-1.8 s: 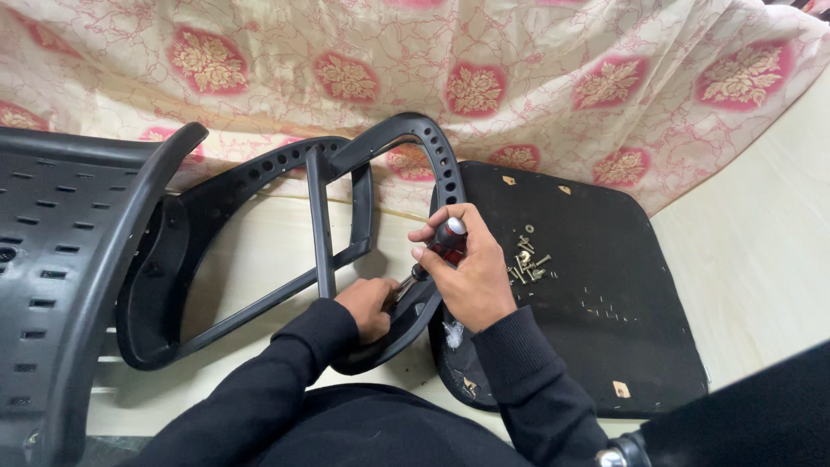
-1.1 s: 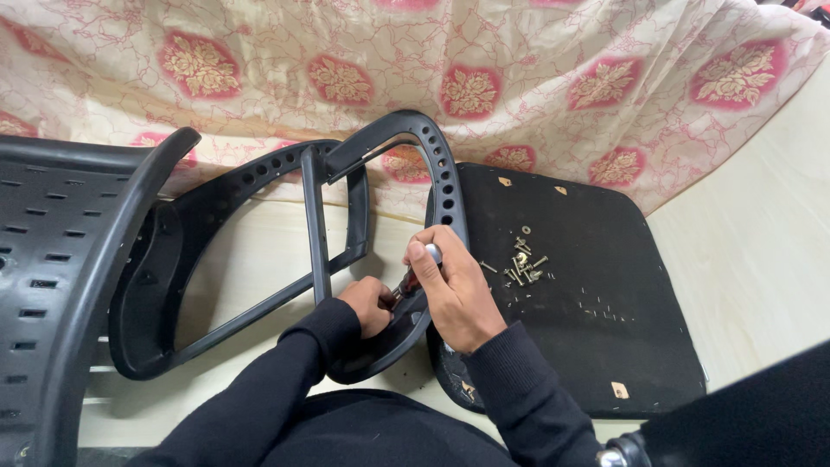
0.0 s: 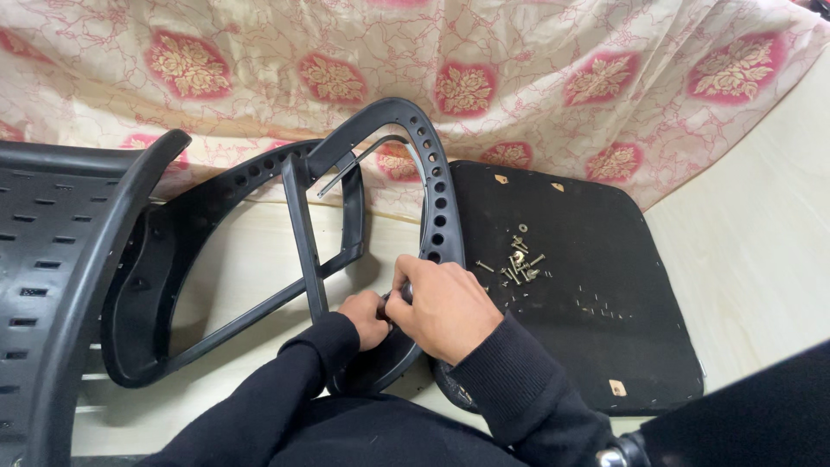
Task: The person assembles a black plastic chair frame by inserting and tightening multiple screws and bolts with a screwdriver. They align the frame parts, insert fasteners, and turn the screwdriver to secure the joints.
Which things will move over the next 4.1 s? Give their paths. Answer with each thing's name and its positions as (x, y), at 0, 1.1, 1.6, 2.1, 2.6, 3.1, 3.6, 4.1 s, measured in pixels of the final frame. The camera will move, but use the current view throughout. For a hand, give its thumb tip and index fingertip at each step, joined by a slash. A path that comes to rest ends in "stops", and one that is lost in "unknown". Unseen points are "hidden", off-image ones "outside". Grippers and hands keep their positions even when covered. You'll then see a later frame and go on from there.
left hand: (385, 323)/(387, 318) (398, 324)/(391, 319) (390, 328)/(386, 318) (402, 321)/(403, 291) (388, 324)/(385, 319) stops
right hand: (393, 295)/(403, 291) (399, 311)/(399, 286) (404, 308)/(394, 276) (366, 307)/(386, 286) (389, 317)/(395, 280) (398, 309)/(395, 276) (381, 310)/(395, 286) (383, 307)/(387, 280)

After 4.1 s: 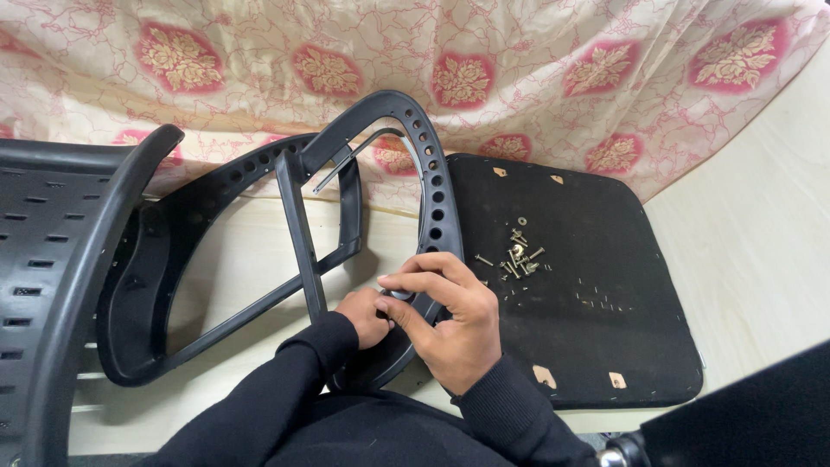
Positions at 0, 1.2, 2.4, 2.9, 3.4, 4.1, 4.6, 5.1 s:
right hand: (382, 304)/(386, 276) (394, 296)/(397, 265) (383, 302)/(392, 279) (394, 304)/(391, 275) (386, 308)/(397, 286) (386, 305)/(394, 293) (392, 299)/(397, 285) (392, 299)/(392, 286)

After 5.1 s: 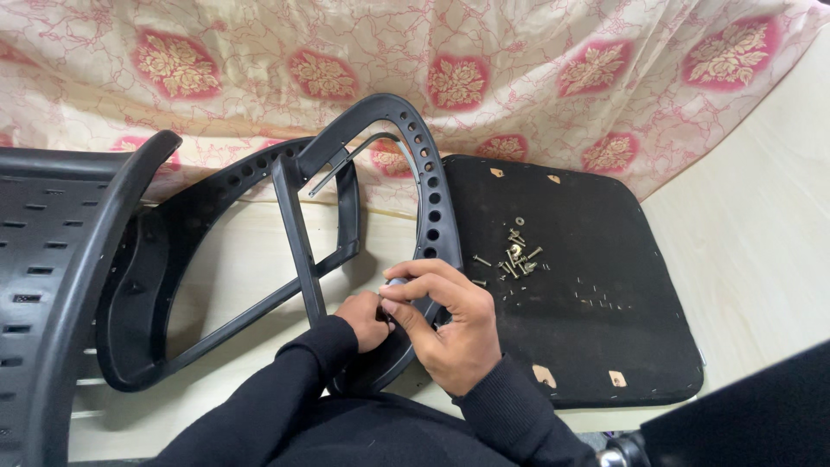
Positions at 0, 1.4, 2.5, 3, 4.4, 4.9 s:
right hand: (386, 304)/(386, 291) (386, 302)/(394, 263) (390, 297)/(395, 284) (388, 298)/(404, 286) (395, 297)/(398, 285) (401, 297)/(406, 284)

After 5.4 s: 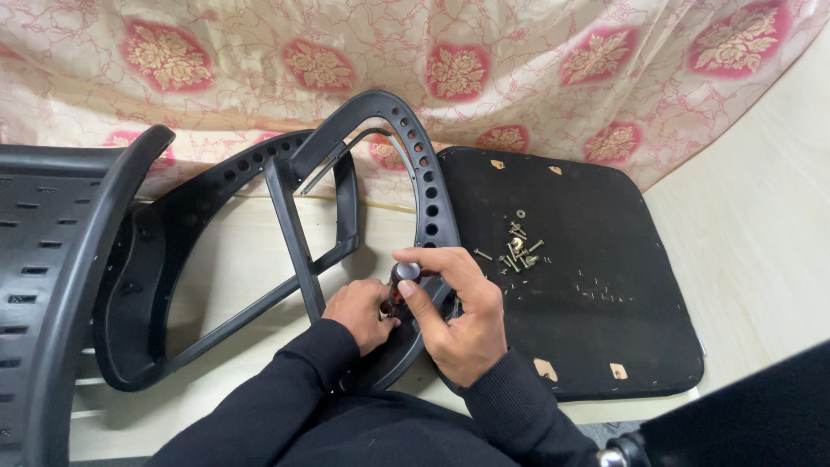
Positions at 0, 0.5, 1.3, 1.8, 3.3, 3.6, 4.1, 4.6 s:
red and black handled screwdriver: (401, 283) (403, 292) (402, 283) (403, 286) (401, 297) (407, 295) stops
left hand: (394, 321)/(388, 313) (397, 315)/(393, 299) (394, 318)/(384, 305) (393, 326)/(381, 317) (377, 326)/(389, 305) (380, 318)/(392, 312) (381, 313)/(397, 310) (387, 315)/(389, 320)
right hand: (410, 287)/(405, 261) (396, 299)/(404, 283) (401, 300)/(403, 286) (401, 294)/(403, 276) (404, 302)/(407, 279) (420, 294)/(412, 266) (421, 295)/(412, 277) (424, 287)/(420, 262)

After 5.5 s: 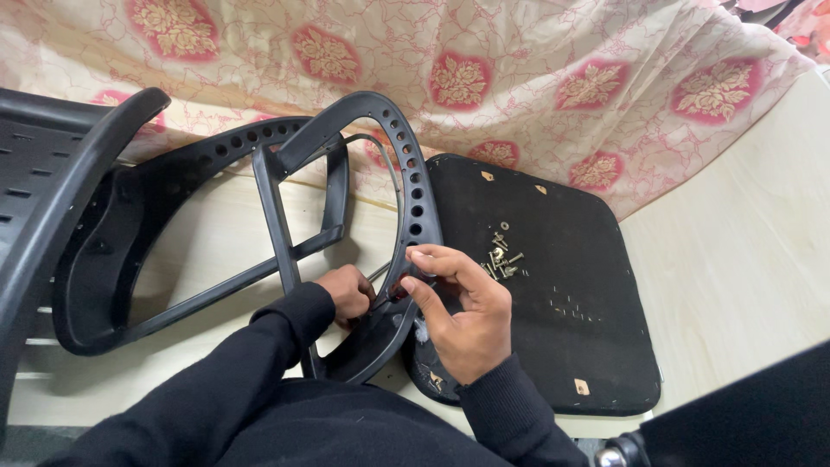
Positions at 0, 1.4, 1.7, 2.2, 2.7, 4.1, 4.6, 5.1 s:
red and black handled screwdriver: (403, 283) (426, 241) (487, 315) stops
left hand: (359, 304)/(374, 304) (359, 315)/(369, 305) (363, 317)/(364, 309) (362, 319)/(365, 307) (359, 322)/(363, 308) (359, 317)/(366, 301) stops
right hand: (409, 284)/(413, 263) (408, 235)/(405, 226) (372, 308)/(368, 292) (370, 306)/(363, 289) (372, 312)/(367, 294) (358, 325)/(367, 292) (360, 326)/(370, 296) (357, 325)/(371, 298)

